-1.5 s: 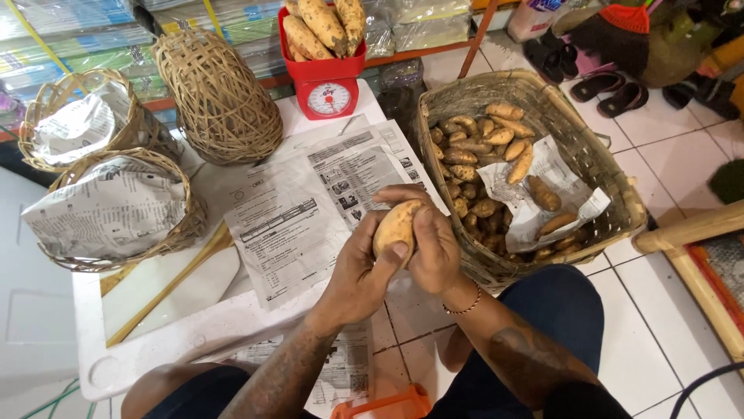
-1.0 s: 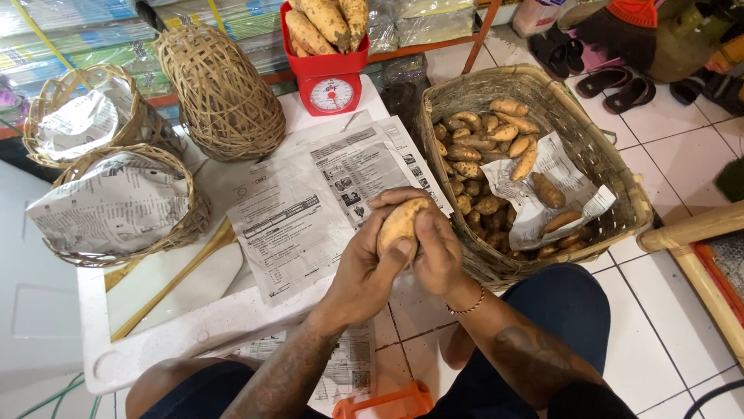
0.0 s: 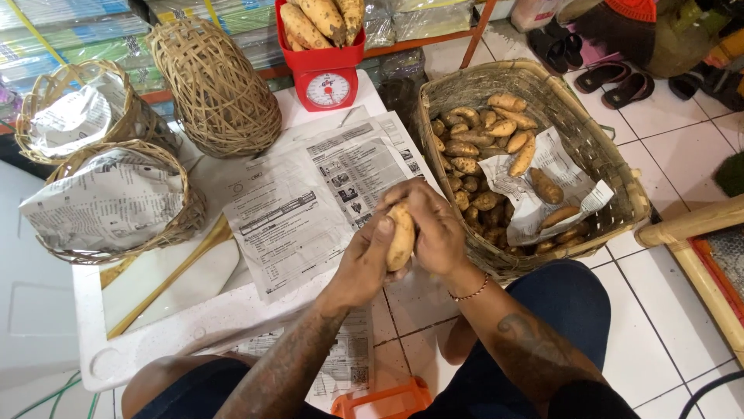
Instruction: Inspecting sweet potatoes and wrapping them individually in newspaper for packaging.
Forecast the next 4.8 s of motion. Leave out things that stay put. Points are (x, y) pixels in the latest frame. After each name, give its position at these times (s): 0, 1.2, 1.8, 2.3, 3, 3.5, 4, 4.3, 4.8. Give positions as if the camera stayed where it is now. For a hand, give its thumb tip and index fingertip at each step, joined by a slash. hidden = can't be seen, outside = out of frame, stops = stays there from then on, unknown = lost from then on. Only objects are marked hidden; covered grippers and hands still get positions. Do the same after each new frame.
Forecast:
pale orange sweet potato: (400, 235) (404, 216) (416, 224) (420, 226) (399, 218) (403, 207) (410, 219) (408, 208) (416, 218)
left hand: (383, 220)/(414, 224) (405, 223)/(407, 186) (411, 237)/(402, 221) (400, 228)/(413, 220) (371, 213)/(402, 227) (373, 211)/(398, 215) (391, 225)/(404, 218) (409, 236)/(402, 197) (414, 236)/(416, 209)
right hand: (420, 191)/(390, 201) (428, 175)/(415, 159) (447, 174)/(438, 166) (457, 166)/(438, 159) (431, 176)/(403, 184) (376, 210)/(409, 168) (443, 184)/(414, 183) (410, 188)/(408, 157) (450, 178)/(416, 183)

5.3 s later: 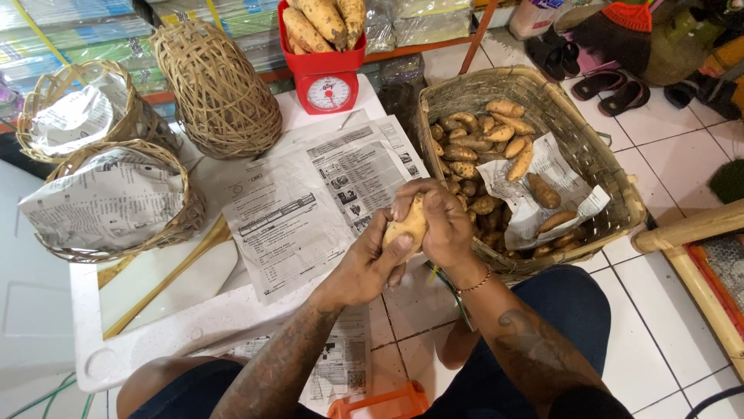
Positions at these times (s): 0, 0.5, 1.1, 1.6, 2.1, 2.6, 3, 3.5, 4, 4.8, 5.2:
pale orange sweet potato: (407, 226) (402, 236) (401, 225) (396, 234) (404, 226) (412, 249) (400, 219) (406, 232) (387, 230) (385, 215) (392, 225)
left hand: (403, 239)/(411, 220) (386, 227)/(406, 226) (366, 216)/(403, 202) (367, 210)/(396, 238) (417, 238)/(406, 211) (395, 232)/(415, 246) (414, 237)/(402, 199) (375, 209)/(413, 223) (383, 230)/(389, 214) (354, 204)/(386, 189) (365, 225)/(387, 205)
right hand: (436, 191)/(401, 190) (425, 201)/(394, 203) (399, 197)/(398, 191) (388, 211)/(392, 221) (423, 172)/(415, 200) (468, 178)/(459, 233) (415, 182)/(409, 184) (433, 210)/(422, 209) (415, 194)/(401, 212) (414, 190)/(390, 191) (405, 211)/(387, 194)

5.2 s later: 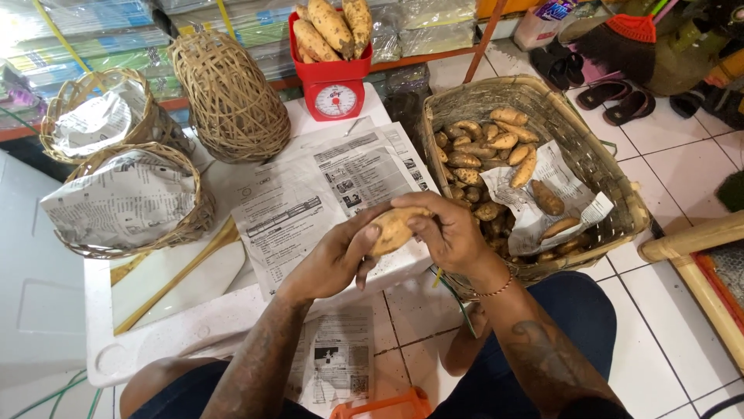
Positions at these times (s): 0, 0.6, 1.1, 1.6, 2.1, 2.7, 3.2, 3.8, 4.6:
left hand: (369, 228)/(391, 209) (391, 249)/(404, 219) (404, 247)/(402, 227) (396, 218)/(405, 210) (382, 235)/(403, 217) (398, 240)/(407, 204) (401, 257)/(410, 201) (401, 260)/(407, 210) (371, 208)/(400, 216)
right hand: (408, 215)/(391, 199) (415, 215)/(395, 200) (406, 215)/(390, 199) (413, 206)/(390, 197) (422, 209)/(396, 204) (422, 204)/(400, 187) (421, 205)/(411, 203) (398, 217)/(408, 204) (402, 207)/(391, 192)

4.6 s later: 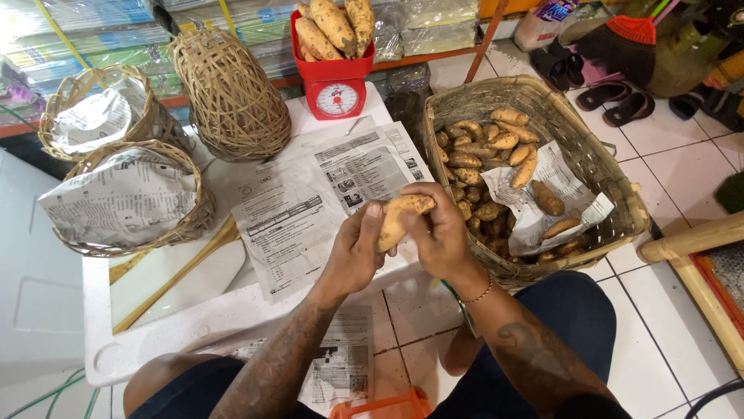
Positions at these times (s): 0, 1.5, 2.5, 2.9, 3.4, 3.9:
pale orange sweet potato: (401, 219) (404, 209) (388, 217) (424, 130) outside outside
left hand: (372, 206)/(401, 214) (390, 211)/(410, 222) (352, 220)/(363, 208) (377, 289)/(367, 257) (387, 310)/(367, 269) (389, 300)/(367, 267)
right hand: (403, 205)/(393, 190) (417, 191)/(401, 189) (395, 224)/(381, 198) (438, 114)/(422, 114) (372, 5)/outside outside

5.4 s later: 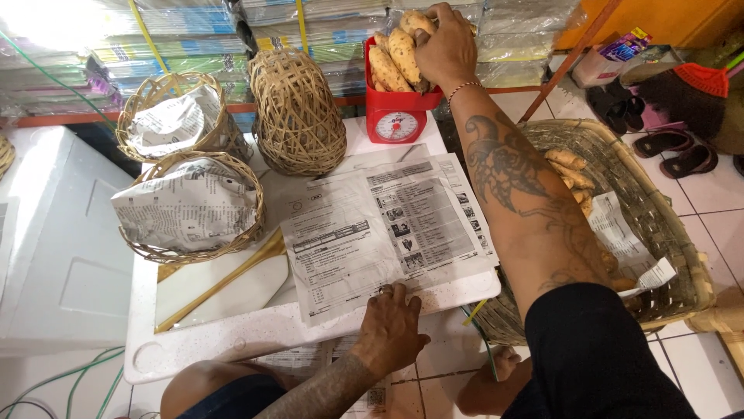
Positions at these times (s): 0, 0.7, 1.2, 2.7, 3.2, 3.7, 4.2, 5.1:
pale orange sweet potato: (420, 26) (423, 20) (427, 31) (433, 35) (433, 34) (435, 34) (435, 35) (416, 51)
left hand: (428, 336)/(406, 305) (429, 335)/(406, 302) (428, 335)/(407, 306) (428, 332)/(405, 304) (429, 332)/(404, 303) (428, 333)/(407, 304) (429, 334)/(407, 304) (437, 320)/(429, 305)
right hand: (426, 35)/(428, 17) (429, 25)/(437, 17) (432, 45)/(443, 31) (433, 46)/(447, 26) (430, 44)/(448, 24) (432, 42)/(454, 22) (431, 42)/(452, 20) (287, 87)/(300, 59)

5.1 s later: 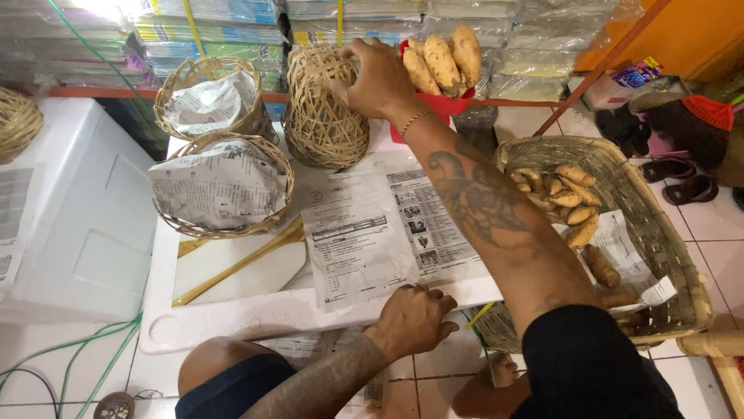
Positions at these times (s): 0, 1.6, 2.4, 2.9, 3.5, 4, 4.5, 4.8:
small empty woven bamboo basket: (324, 100) (315, 43) (373, 159) (387, 157) (383, 152) (377, 156) (396, 177) (427, 215)
printed newspaper sheet: (392, 232) (392, 232) (392, 232) (392, 232) (403, 235) (448, 333) (532, 348) (582, 334)
left hand: (453, 321)/(445, 306) (437, 298)/(436, 277) (335, 184)/(341, 170) (348, 169)/(345, 165) (345, 165)/(342, 158) (337, 169)/(334, 157) (350, 199)/(351, 177) (378, 214)/(378, 196)
right hand: (331, 82)/(344, 56) (419, 14)/outside (482, 204)/(490, 200) (472, 222)/(472, 223) (465, 235)/(474, 225) (545, 318)/(550, 313) (588, 310)/(553, 282) (559, 245)/(552, 222)

